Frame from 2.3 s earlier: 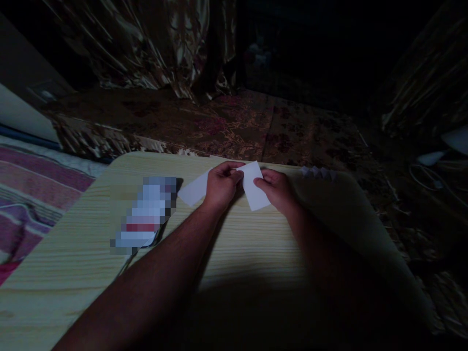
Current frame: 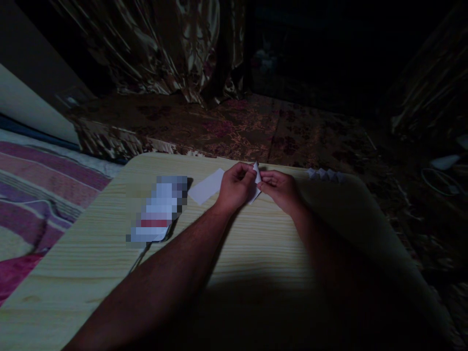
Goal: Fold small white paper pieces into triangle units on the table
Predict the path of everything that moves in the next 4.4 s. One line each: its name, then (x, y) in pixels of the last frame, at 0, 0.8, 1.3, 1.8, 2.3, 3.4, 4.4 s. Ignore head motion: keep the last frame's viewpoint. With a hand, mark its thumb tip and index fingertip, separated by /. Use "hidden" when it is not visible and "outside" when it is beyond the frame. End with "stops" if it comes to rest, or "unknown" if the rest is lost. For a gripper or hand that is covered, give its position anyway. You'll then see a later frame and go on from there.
left hand: (257, 171)/(256, 173) (260, 173)/(256, 174) (257, 172)/(255, 174) (263, 177)/(257, 170) stops
right hand: (257, 184)/(257, 174) (265, 179)/(262, 173) (261, 180)/(262, 176) (264, 177)/(267, 172) stops

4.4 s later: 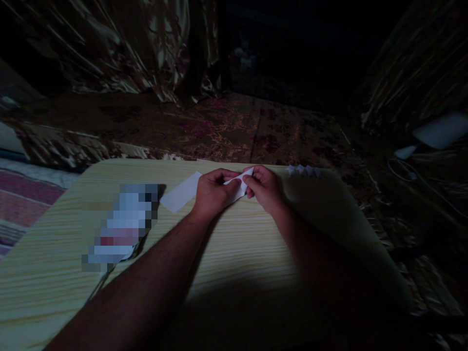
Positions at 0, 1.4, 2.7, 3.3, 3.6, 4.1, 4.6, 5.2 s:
right hand: (243, 176)/(245, 174) (242, 177)/(244, 181) (243, 176)/(244, 182) (243, 176)/(244, 182) (243, 176)/(245, 182) (247, 173)/(251, 179) (253, 169)/(252, 175) (247, 174)/(246, 177)

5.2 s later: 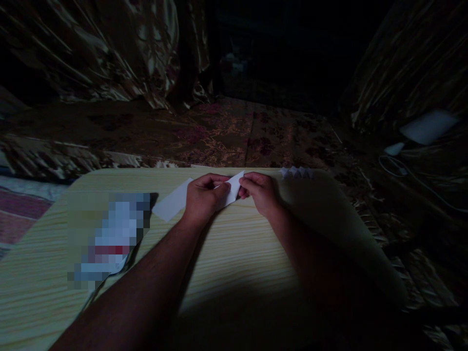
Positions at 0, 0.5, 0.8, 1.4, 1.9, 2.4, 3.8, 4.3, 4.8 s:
right hand: (239, 179)/(239, 182) (239, 179)/(238, 182) (239, 179)/(238, 183) (235, 184)/(239, 187) (239, 180)/(248, 186) (242, 179)/(248, 181) (244, 174)/(243, 183) (241, 175)/(241, 183) (235, 181)/(239, 189)

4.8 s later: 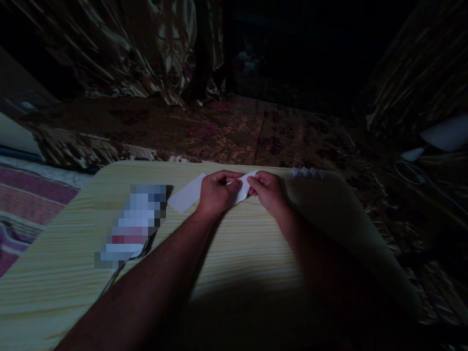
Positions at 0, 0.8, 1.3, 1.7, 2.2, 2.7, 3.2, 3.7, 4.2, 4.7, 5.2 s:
small white folded paper: (243, 187) (241, 185) (239, 183) (238, 183) (239, 183) (238, 182) (234, 195) (233, 198) (234, 198) (240, 202) (233, 194)
left hand: (242, 181)/(241, 177) (239, 179)/(238, 175) (237, 177)/(234, 172) (235, 176)/(232, 171) (236, 176)/(233, 170) (237, 178)/(235, 170) (242, 183)/(243, 179) (238, 179)/(235, 178) (233, 173)/(232, 173) (244, 183)/(238, 187) (233, 175)/(229, 181)
right hand: (248, 177)/(251, 186) (242, 182)/(245, 189) (242, 182)/(246, 189) (242, 185)/(245, 193) (241, 180)/(246, 190) (243, 181)/(246, 189) (241, 189)/(248, 197) (239, 190)/(245, 199) (241, 191)/(247, 199) (245, 186)/(248, 193) (249, 189)/(251, 195)

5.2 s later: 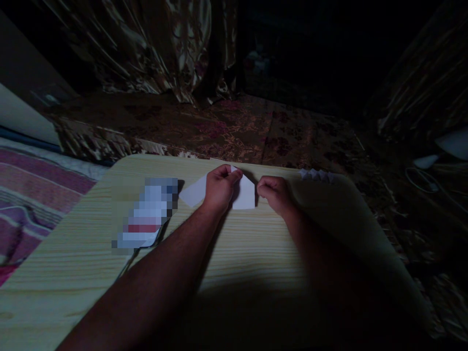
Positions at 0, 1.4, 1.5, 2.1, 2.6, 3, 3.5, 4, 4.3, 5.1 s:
small white folded paper: (243, 191) (253, 188) (253, 188) (251, 190) (250, 192) (249, 192) (249, 192) (249, 193) (250, 190) (252, 188)
left hand: (244, 173)/(239, 179) (255, 184)/(254, 175) (255, 184)/(255, 173) (251, 181)/(252, 176) (251, 182)/(251, 177) (250, 181)/(250, 177) (252, 178)/(249, 178) (252, 178)/(250, 177) (250, 177)/(247, 174) (251, 177)/(250, 169)
right hand: (258, 188)/(260, 193) (256, 179)/(258, 179) (256, 179)/(259, 180) (259, 180)/(256, 177) (258, 179)/(251, 174) (258, 181)/(253, 179) (258, 182)/(252, 177) (258, 183)/(253, 180) (259, 179)/(260, 170) (259, 178)/(260, 181)

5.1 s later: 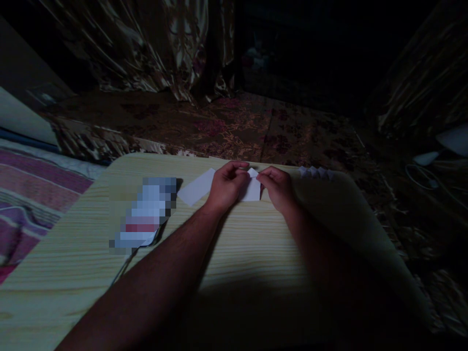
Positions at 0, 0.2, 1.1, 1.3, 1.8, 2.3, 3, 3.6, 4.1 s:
left hand: (250, 175)/(249, 167) (252, 177)/(252, 169) (255, 179)/(252, 176) (254, 179)/(251, 177) (250, 176)/(248, 173) (251, 177)/(248, 173) (250, 177)/(248, 174) stops

